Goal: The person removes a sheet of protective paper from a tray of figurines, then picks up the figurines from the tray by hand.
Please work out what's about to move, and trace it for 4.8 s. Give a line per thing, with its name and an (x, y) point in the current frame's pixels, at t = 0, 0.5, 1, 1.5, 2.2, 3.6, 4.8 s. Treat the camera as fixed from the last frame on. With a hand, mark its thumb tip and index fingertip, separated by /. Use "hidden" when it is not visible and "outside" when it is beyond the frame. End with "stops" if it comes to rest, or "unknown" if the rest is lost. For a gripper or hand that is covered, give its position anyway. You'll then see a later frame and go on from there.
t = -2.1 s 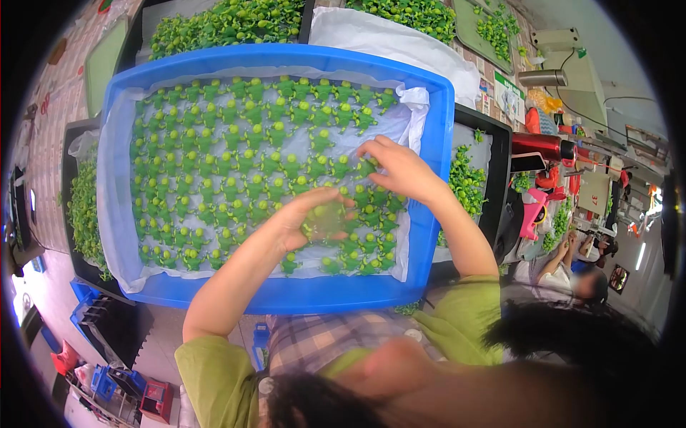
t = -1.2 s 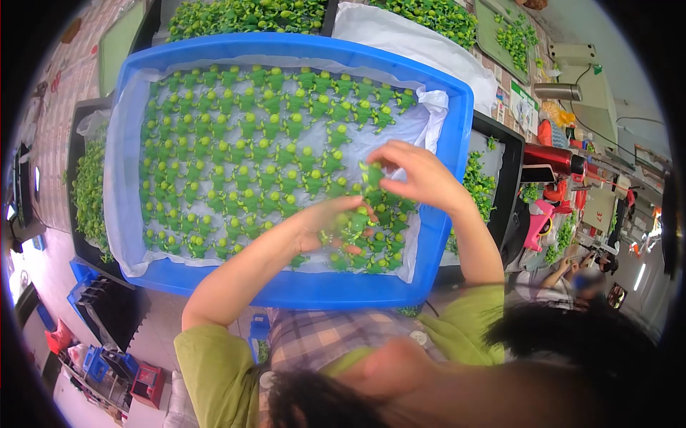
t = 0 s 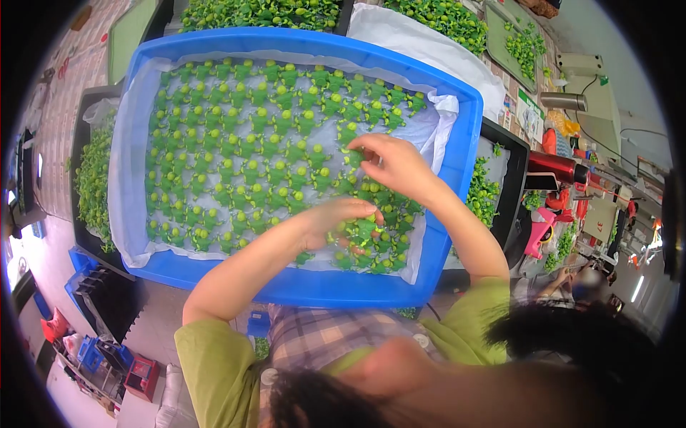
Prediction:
bunch of green turtle figurines: (357, 233) (359, 230) (356, 225) (353, 223) (352, 220) (357, 235) (368, 240)
green turtle figurine: (354, 157) (376, 190) (373, 196) (369, 198) (370, 192) (362, 231) hidden
green turtle figurine: hidden hidden hidden hidden hidden (377, 177) (326, 161)
left hand: (375, 208)/(379, 218) (372, 202)/(383, 220) (362, 189)/(378, 214) (363, 186)/(379, 203) (358, 200)/(367, 189) (374, 210)/(377, 219) (373, 219)/(379, 219)
right hand: (368, 162)/(355, 146) (392, 195)/(374, 175) (388, 200)/(365, 186) (386, 193)/(364, 183) (389, 193)/(377, 177) (380, 183)/(381, 166) (342, 166)/(329, 148)

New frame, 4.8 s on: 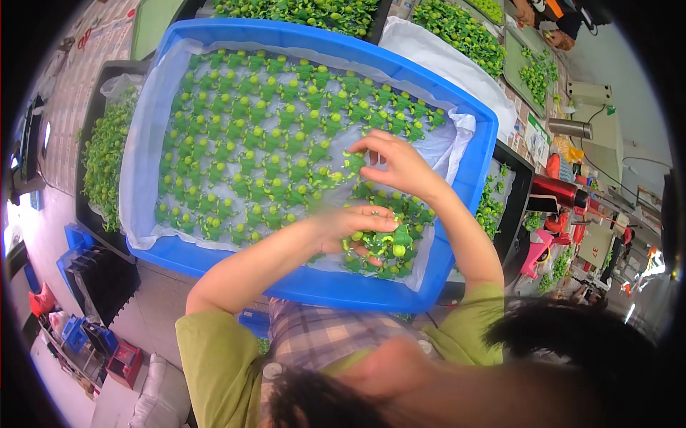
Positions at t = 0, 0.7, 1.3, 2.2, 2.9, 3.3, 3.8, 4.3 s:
bunch of green turtle figurines: (384, 243) (141, 138) hidden hidden hidden hidden hidden hidden
green turtle figurine: (414, 131) (414, 131) (420, 130) (384, 180) hidden hidden hidden hidden
green turtle figurine: (372, 139) (372, 139) (372, 139) (372, 139) (372, 174) (366, 166) hidden hidden
green turtle figurine: (396, 123) (396, 123) (396, 123) (396, 123) (396, 123) (392, 115) (394, 162) (392, 160)
left hand: (392, 223)/(395, 224) (110, 130)/(142, 99) (208, 82)/(210, 64) (389, 155)/(397, 169) (368, 139)/(388, 164) (357, 127)/(381, 154) (380, 131)/(402, 153) (385, 136)/(402, 147)
right hand: (367, 170)/(356, 152) (507, 223)/(515, 206) (430, 137)/(422, 122) (409, 142)/(402, 124) (399, 147)/(390, 129) (391, 127)/(390, 107) (390, 182)/(391, 155) (446, 126)/(441, 110)

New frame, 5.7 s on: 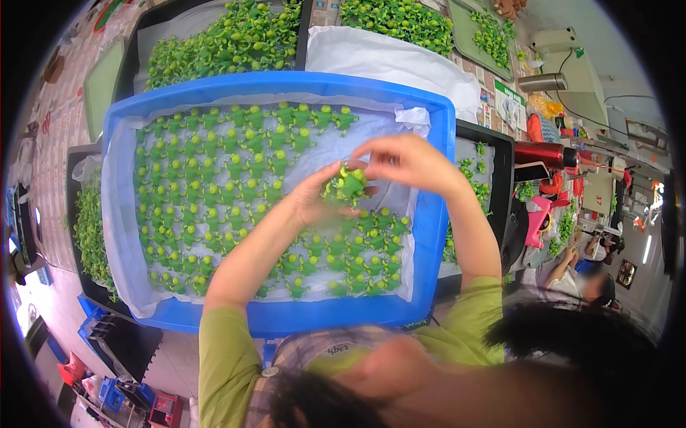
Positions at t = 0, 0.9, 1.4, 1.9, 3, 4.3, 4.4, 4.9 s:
green turtle figurine: (352, 182) (329, 192) (266, 231) (245, 228) (86, 300) hidden hidden hidden
green turtle figurine: hidden (297, 143) (297, 143) (298, 142) (85, 277) hidden hidden hidden
green turtle figurine: hidden hidden hidden hidden hidden (299, 131) (297, 137) (264, 217)
left hand: (337, 159)/(362, 165) (316, 161)/(348, 166) (244, 210)/(278, 200) (224, 203)/(253, 193) (80, 308)/(70, 284) (272, 211)/(286, 197) (268, 209)/(284, 197) (251, 200)/(269, 190)
right hand: (371, 169)/(358, 158) (346, 125)/(334, 110) (320, 230)/(304, 210) (310, 148)/(298, 130) (114, 282)/(82, 252) (309, 142)/(305, 124) (307, 147)/(300, 128) (290, 142)/(275, 130)

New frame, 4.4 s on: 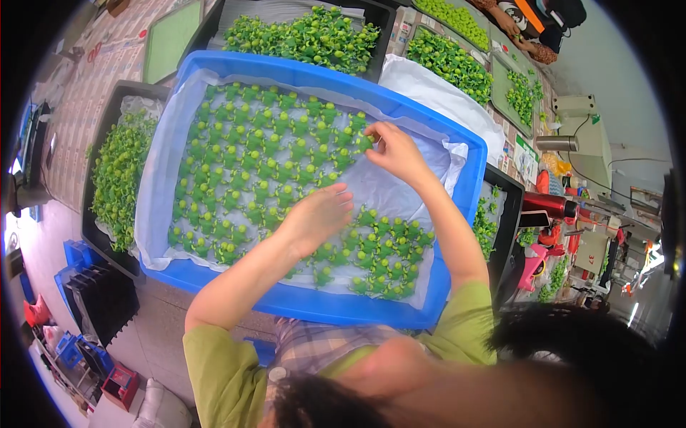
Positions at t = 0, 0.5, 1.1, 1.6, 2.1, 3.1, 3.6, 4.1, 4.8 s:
green turtle figurine: (364, 140) (325, 197) hidden hidden hidden hidden hidden hidden hidden
green turtle figurine: (344, 138) (345, 138) (339, 189) (344, 190) (333, 183) (335, 172) (329, 169) (337, 171) (340, 179)
left hand: (333, 190)/(344, 186) (321, 178)/(334, 176) (323, 172)/(344, 178) (327, 177)/(347, 185) (314, 168)/(338, 171) (315, 180)/(329, 165) (314, 176)/(326, 158) (326, 186)/(324, 161) (326, 185)/(330, 168)
right hand: (371, 151)/(369, 133) (358, 142)/(349, 128) (351, 192)/(335, 172) (353, 200)/(340, 177) (344, 190)/(325, 167) (355, 171)/(347, 154) (348, 194)/(350, 179) (346, 186)/(358, 177) (350, 192)/(363, 187)

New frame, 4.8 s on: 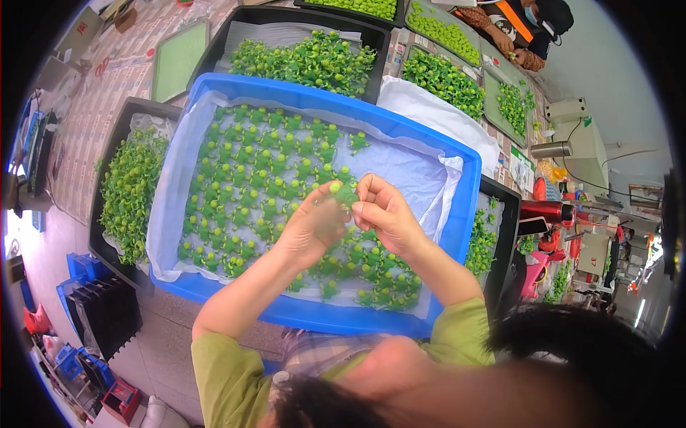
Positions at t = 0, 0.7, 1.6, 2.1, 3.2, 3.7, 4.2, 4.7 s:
green turtle figurine: (344, 194) (347, 196) (350, 200) (347, 200) (349, 208) (353, 218) stops
left hand: (332, 198)/(335, 184) (336, 202)/(335, 186) (333, 201)/(341, 195) (335, 201)/(342, 188) (337, 197)/(347, 199) stops
right hand: (354, 204)/(366, 199) (356, 204)/(369, 203) (365, 199)/(371, 200) (335, 212)/(330, 188) (349, 220)/(335, 195) (366, 196)/(338, 201) (365, 199)/(338, 201) (365, 207)/(345, 200)

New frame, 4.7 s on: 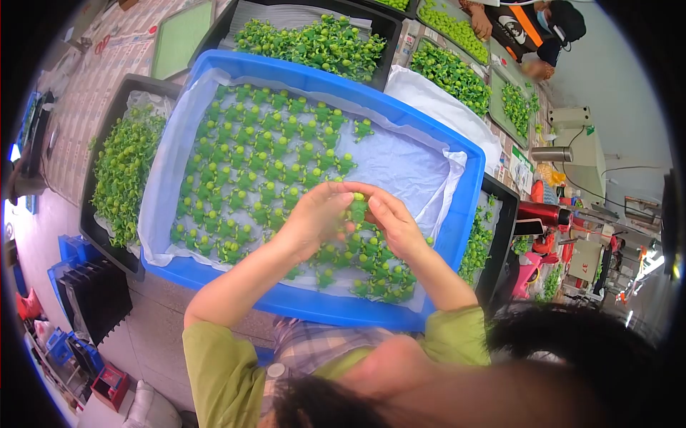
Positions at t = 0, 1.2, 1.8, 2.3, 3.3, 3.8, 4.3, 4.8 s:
green turtle figurine: (358, 209) (340, 211) hidden hidden hidden hidden hidden hidden
green turtle figurine: (362, 128) (362, 128) (359, 149) (355, 189) (367, 200) (367, 209) (369, 219) (372, 202)
left hand: (349, 191)/(353, 191) (333, 177)/(352, 189) (339, 182)/(345, 188) (340, 182)/(349, 189) (352, 202)/(357, 205) (352, 201)/(359, 212) (358, 209)/(362, 218) (358, 208)/(361, 193)
right hand: (370, 196)/(349, 187) (366, 177)/(360, 171) (372, 150)/(370, 138) (369, 191)/(369, 173) (382, 203)/(379, 191) (379, 213)/(380, 199) (374, 215)/(362, 199) (377, 213)/(377, 190)

